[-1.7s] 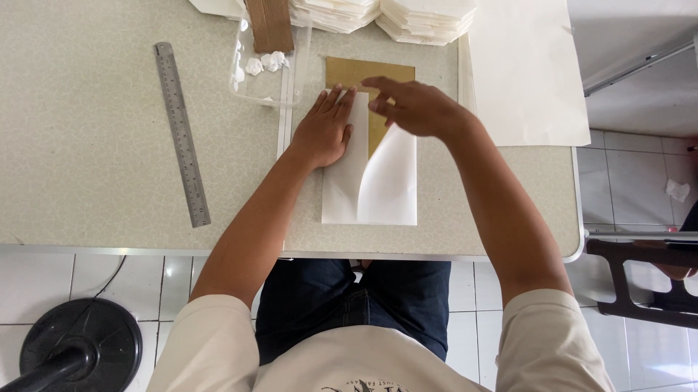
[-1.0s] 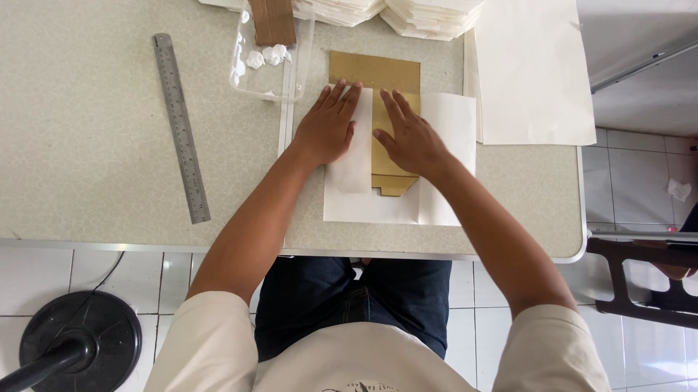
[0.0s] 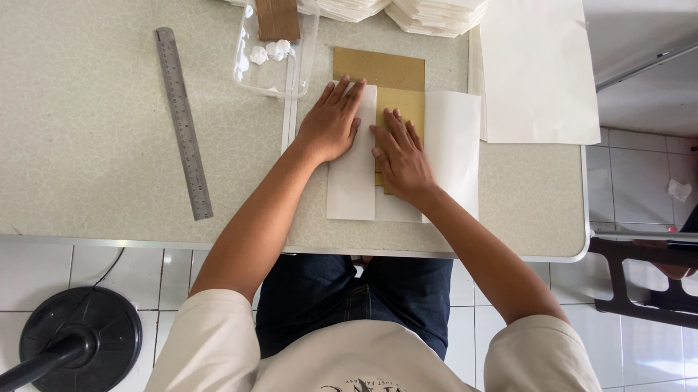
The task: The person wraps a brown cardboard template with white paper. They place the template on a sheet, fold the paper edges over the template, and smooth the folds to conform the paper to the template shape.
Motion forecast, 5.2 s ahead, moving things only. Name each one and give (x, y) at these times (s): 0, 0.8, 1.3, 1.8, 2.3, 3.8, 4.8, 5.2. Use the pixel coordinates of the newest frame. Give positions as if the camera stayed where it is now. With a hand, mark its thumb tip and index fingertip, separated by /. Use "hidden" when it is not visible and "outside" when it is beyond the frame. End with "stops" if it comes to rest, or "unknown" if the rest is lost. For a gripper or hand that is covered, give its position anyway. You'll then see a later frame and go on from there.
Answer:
right hand: (376, 148)/(370, 130) (370, 174)/(367, 151) (372, 144)/(373, 121) (365, 198)/(369, 174) (358, 221)/(366, 176) (356, 241)/(368, 187) (354, 228)/(378, 170) (338, 258)/(365, 201)

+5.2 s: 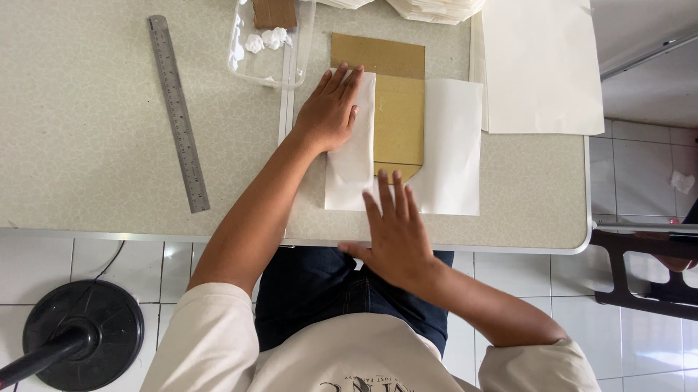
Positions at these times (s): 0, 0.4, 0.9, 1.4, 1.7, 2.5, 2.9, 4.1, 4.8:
right hand: (338, 246)/(365, 189) (352, 109)/(380, 67) (355, 107)/(374, 70) (358, 108)/(367, 78) (358, 104)/(373, 70) (358, 108)/(388, 60) (359, 109)/(384, 61) (348, 109)/(379, 61) (350, 108)/(371, 64)

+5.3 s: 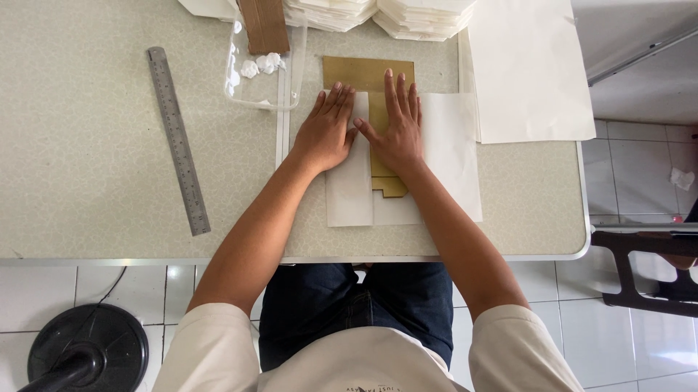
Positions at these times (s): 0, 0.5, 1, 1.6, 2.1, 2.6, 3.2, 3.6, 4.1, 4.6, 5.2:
white paper sheet: (400, 158) (400, 158) (400, 158) (392, 156) (385, 153) (370, 154) stops
right hand: (355, 119)/(389, 73) (377, 114)/(402, 70) (392, 109)/(414, 70) (442, 146)/(507, 95) (438, 131)/(505, 90) (416, 128)/(472, 78) (389, 69)/(396, 37) (384, 57)/(380, 31) (392, 52)/(391, 29) (421, 109)/(427, 76) (404, 56)/(401, 34)

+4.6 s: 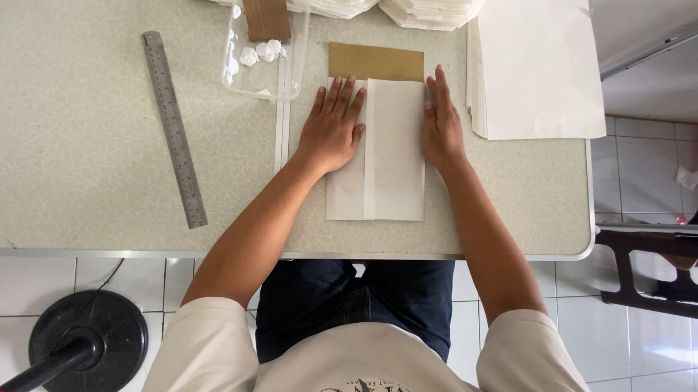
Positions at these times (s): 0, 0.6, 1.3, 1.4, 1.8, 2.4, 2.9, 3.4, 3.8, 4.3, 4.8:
left hand: (362, 124)/(362, 90) (362, 123)/(360, 88) (371, 122)/(359, 124) (361, 122)/(358, 120) (359, 128)/(358, 123) (374, 132)/(362, 138) (371, 128)/(360, 138) (371, 135)/(363, 134) stops
right hand: (433, 102)/(441, 68) (417, 46)/(414, 22) (441, 34)/(439, 20) (457, 36)/(455, 22) (449, 42)/(449, 27) (443, 51)/(446, 32) (448, 45)/(447, 30) (401, 97)/(417, 57) (395, 119)/(407, 80) (403, 119)/(408, 80) (406, 119)/(408, 80)

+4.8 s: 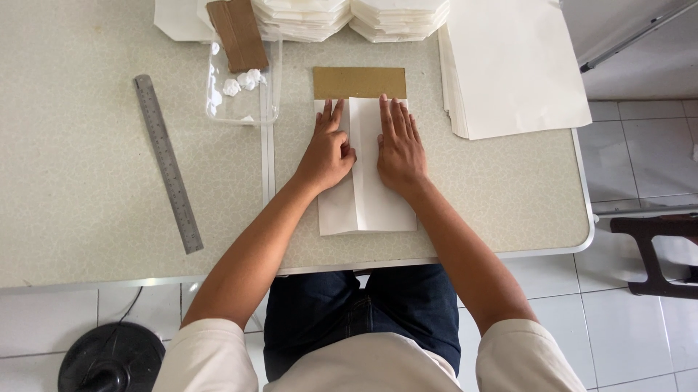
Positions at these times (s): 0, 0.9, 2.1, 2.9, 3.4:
left hand: (352, 154)/(346, 156) (345, 139)/(337, 108) (347, 141)/(344, 110) (339, 141)/(339, 112) (347, 143)/(340, 112)
right hand: (384, 135)/(382, 98) (383, 134)/(378, 98) (377, 131)/(380, 93) (367, 131)/(373, 95) (369, 137)/(367, 102)

